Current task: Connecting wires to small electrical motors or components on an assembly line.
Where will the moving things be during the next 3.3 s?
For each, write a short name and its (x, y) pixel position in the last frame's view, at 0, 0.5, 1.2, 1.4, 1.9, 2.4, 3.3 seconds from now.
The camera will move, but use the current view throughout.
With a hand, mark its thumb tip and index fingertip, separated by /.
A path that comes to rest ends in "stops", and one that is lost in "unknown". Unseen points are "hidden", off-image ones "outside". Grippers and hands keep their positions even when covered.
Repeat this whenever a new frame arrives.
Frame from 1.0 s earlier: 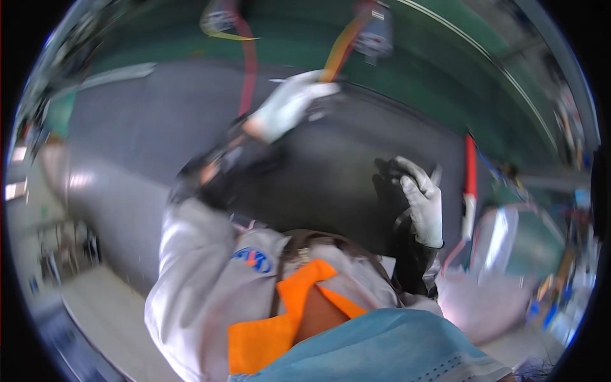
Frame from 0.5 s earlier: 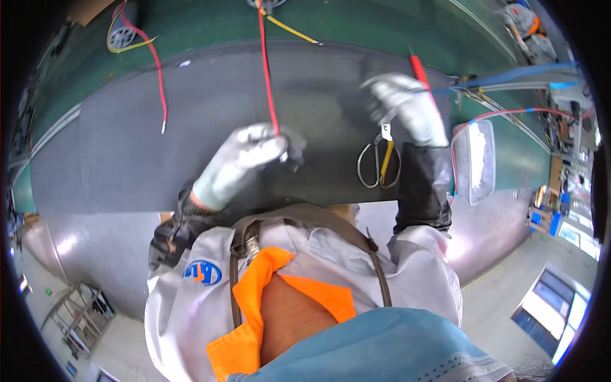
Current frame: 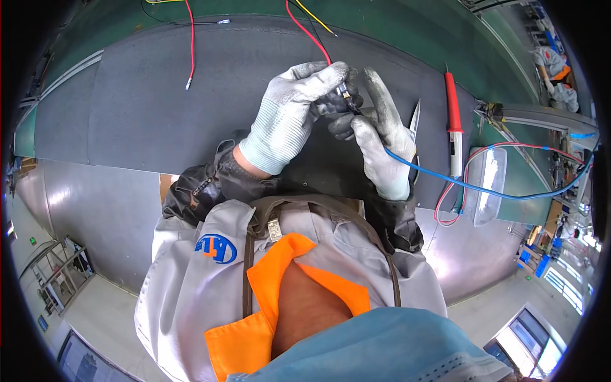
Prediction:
red motor wire: (309, 34) (308, 34) (288, 31) (290, 35) (284, 26) (291, 18) (238, 3)
blue test lead with black clip: (477, 189) (477, 187) (472, 141) (478, 157) (487, 155) (478, 149) (546, 154)
red and white test probe: (454, 119) (454, 119) (454, 119) (456, 119) (357, 25) (434, 93) (477, 146)
left hand: (335, 66)/(346, 79) (340, 65)/(351, 78) (321, 78)/(341, 77) (316, 82)/(337, 77) (320, 84)/(341, 80) (316, 82)/(342, 89) (339, 125)/(351, 109)
right hand: (356, 124)/(366, 77) (355, 119)/(369, 72) (408, 127)/(428, 89) (449, 149)/(463, 132) (385, 46)/(381, 34) (434, 118)/(442, 103) (316, 131)/(298, 93)

